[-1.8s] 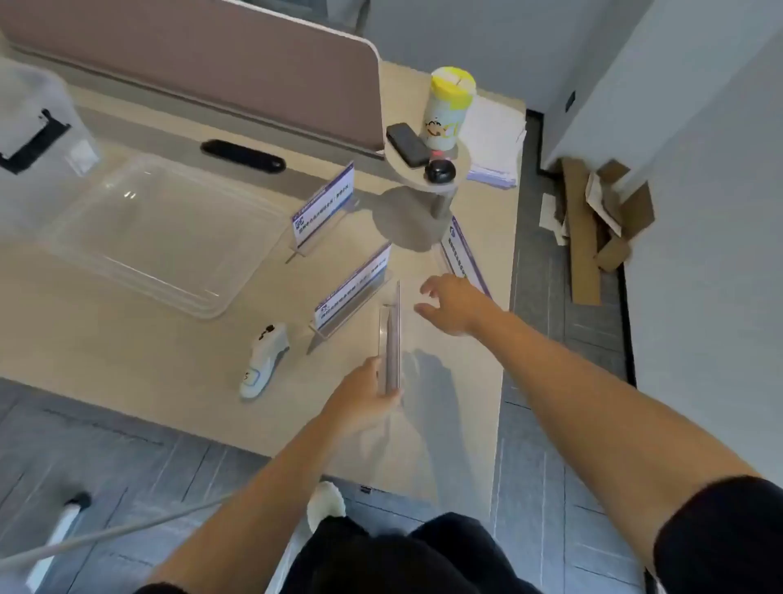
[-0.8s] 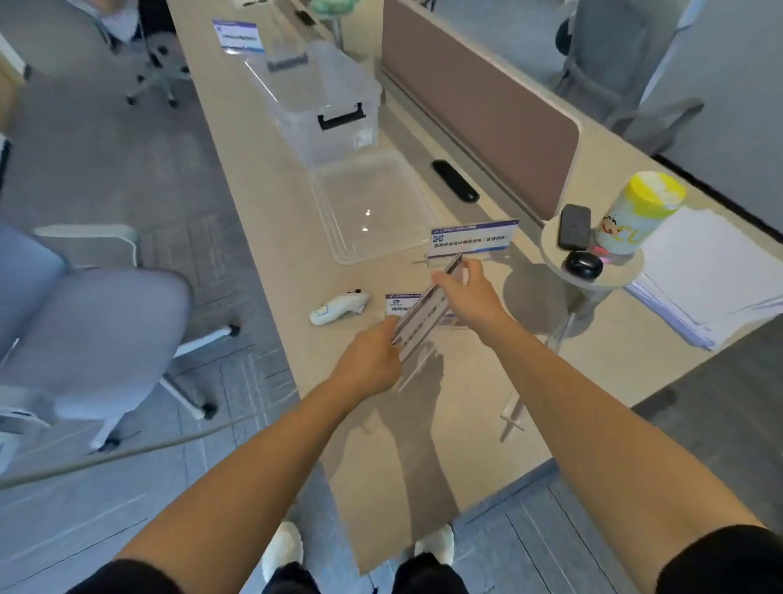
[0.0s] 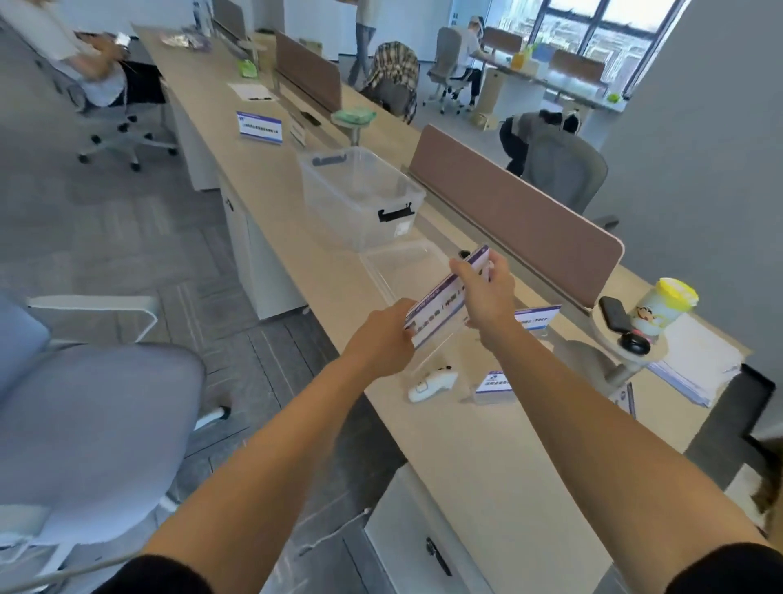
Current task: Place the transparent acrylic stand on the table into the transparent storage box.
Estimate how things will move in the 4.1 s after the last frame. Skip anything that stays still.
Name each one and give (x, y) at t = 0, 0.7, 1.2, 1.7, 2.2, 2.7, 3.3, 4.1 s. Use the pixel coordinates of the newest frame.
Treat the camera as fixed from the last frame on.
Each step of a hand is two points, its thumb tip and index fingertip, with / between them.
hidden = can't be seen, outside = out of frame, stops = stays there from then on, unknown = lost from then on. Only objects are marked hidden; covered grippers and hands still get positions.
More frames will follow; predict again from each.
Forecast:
acrylic name card stand: (443, 303) (371, 169) (355, 132) (350, 131) (347, 176) (339, 186) (333, 170) (330, 166)
left hand: (411, 327)/(419, 312) (343, 172)/(360, 149) (318, 145)/(340, 118) (320, 139)/(337, 117) (324, 148)/(334, 146) stops
right hand: (455, 261)/(478, 253) (387, 132)/(409, 142) (359, 97)/(387, 103) (357, 110)/(375, 114) (349, 151)/(366, 157) (343, 169)/(360, 179) (323, 173)/(348, 171) (322, 170)/(347, 168)

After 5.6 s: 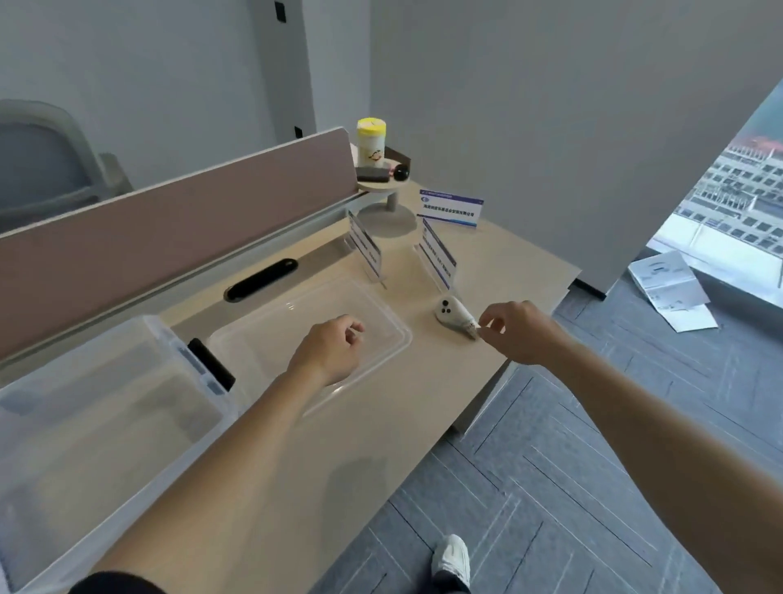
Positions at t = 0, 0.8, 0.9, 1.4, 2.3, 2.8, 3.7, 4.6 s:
acrylic name card stand: (437, 255) (437, 255) (439, 253) (432, 253) (408, 229) (350, 274) (159, 347) (31, 421)
left hand: (358, 334)/(364, 331) (451, 248)/(432, 238) (458, 256)/(432, 237) (456, 264)/(450, 250) (450, 236)/(437, 235) (413, 296)/(367, 267) (224, 366)/(150, 370) (35, 537)/outside
right hand: (479, 330)/(480, 330) (502, 215)/(500, 223) (487, 211)/(484, 218) (422, 224)/(416, 216) (408, 200)/(395, 192) (343, 248)/(316, 224) (124, 306)/(103, 278) outside

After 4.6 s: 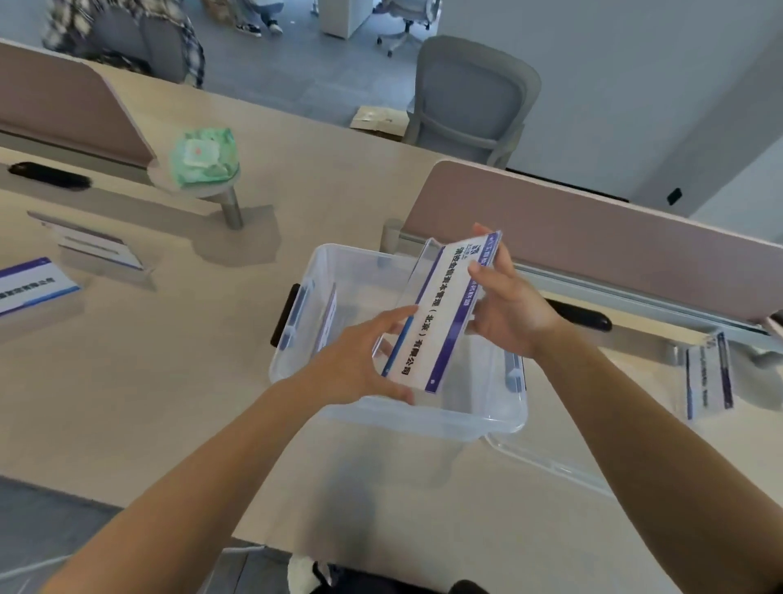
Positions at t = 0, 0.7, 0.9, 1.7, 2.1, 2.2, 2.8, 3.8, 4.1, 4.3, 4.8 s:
acrylic name card stand: (443, 311) (398, 304) (390, 328) (377, 347) (372, 348) (371, 348) (349, 336) (348, 338) (352, 331) stops
left hand: (418, 397)/(417, 308) (348, 339)/(349, 282) (325, 322)/(322, 287) (309, 316)/(323, 283) (309, 318)/(321, 284) (308, 317)/(321, 285) (309, 317)/(321, 285) (311, 316)/(320, 283) (324, 310)/(331, 297) (378, 339)/(385, 329) (564, 452)/(565, 442)
right hand: (462, 267)/(470, 229) (405, 266)/(409, 259) (380, 295)/(396, 276) (366, 346)/(384, 297) (358, 340)/(373, 295) (362, 344)/(369, 293) (332, 339)/(355, 289) (334, 339)/(352, 292) (402, 327)/(403, 326) (468, 387)/(469, 391) (708, 590)/(706, 591)

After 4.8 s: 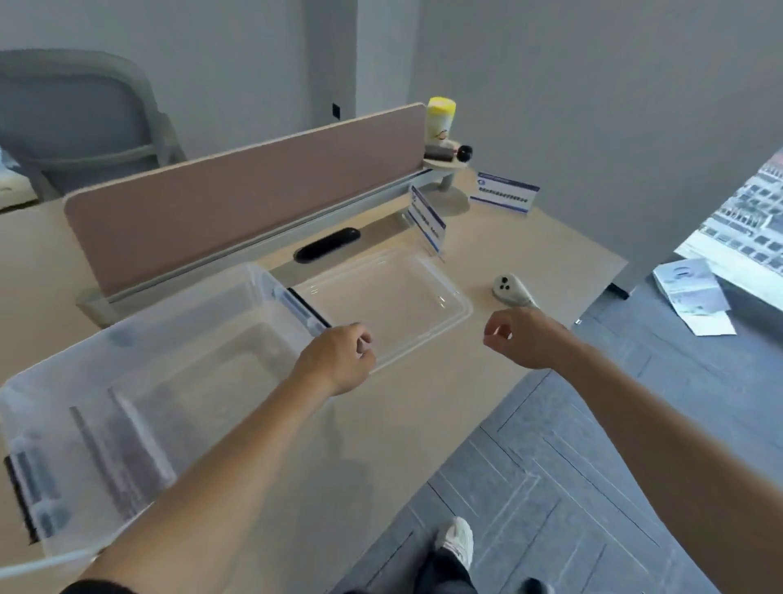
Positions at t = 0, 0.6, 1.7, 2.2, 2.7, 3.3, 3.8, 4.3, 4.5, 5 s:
acrylic name card stand: (504, 194) (504, 194) (504, 194) (504, 194) (504, 194) (502, 200) (559, 215) (587, 230) (559, 256) (469, 286)
left hand: (370, 345)/(369, 338) (508, 259)/(503, 256) (605, 194)/(592, 192) (561, 185)/(540, 184) (539, 188)/(511, 190) (535, 194)/(514, 197) (611, 216)/(588, 212) (642, 246)/(620, 226) (623, 270)/(594, 252) (545, 306)/(500, 282)
right hand: (484, 338)/(486, 339) (604, 254)/(602, 258) (664, 175)/(664, 183) (578, 150)/(574, 157) (493, 173)/(472, 173) (493, 180)/(483, 184) (562, 187)/(544, 189) (613, 187)/(582, 197) (582, 215)/(550, 224) (480, 230)/(443, 252)

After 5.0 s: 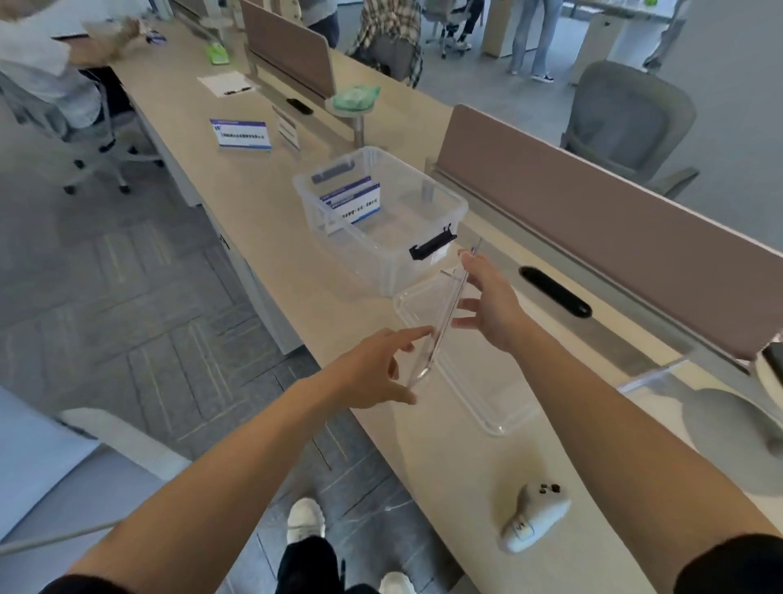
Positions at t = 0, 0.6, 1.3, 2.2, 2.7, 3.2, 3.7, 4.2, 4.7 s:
acrylic name card stand: (443, 318) (370, 202) (378, 184) (367, 208) (365, 199) (362, 200) stops
left hand: (420, 394)/(430, 320) (334, 253)/(354, 206) (332, 180)/(345, 167) (330, 199)/(348, 188) (335, 199)/(357, 195) (341, 195)/(358, 193) (337, 201)/(361, 190) (332, 205)/(358, 193) (328, 205)/(353, 198)
right hand: (458, 256)/(450, 258) (392, 157)/(399, 159) (396, 157)/(409, 166) (377, 202)/(400, 199) (362, 206)/(388, 192) (359, 204)/(388, 193) (357, 202)/(384, 189) stops

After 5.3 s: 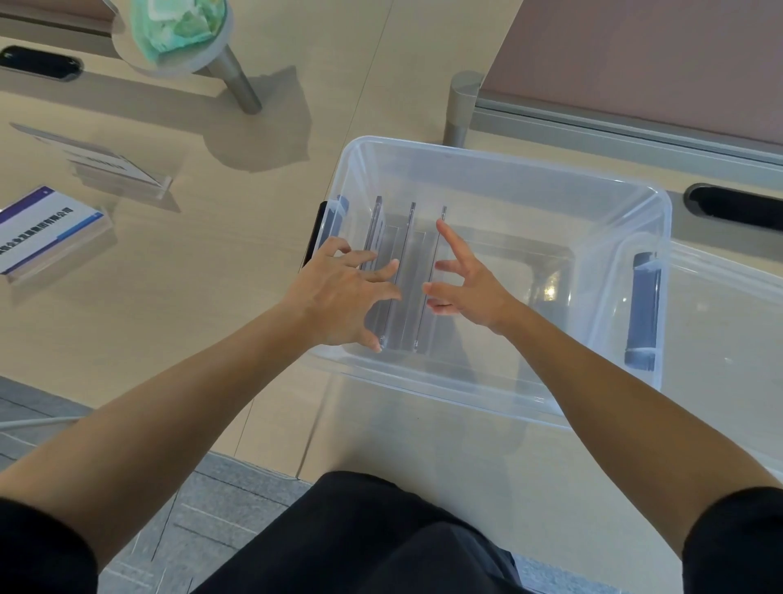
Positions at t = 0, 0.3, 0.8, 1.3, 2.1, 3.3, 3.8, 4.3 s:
left hand: (390, 341)/(407, 284) (388, 343)/(404, 287) (398, 348)/(406, 286) (559, 397)/(562, 375) outside outside outside outside
right hand: (418, 283)/(435, 219) (419, 285)/(436, 219) (428, 282)/(439, 218) (732, 498)/(741, 491) outside outside outside outside

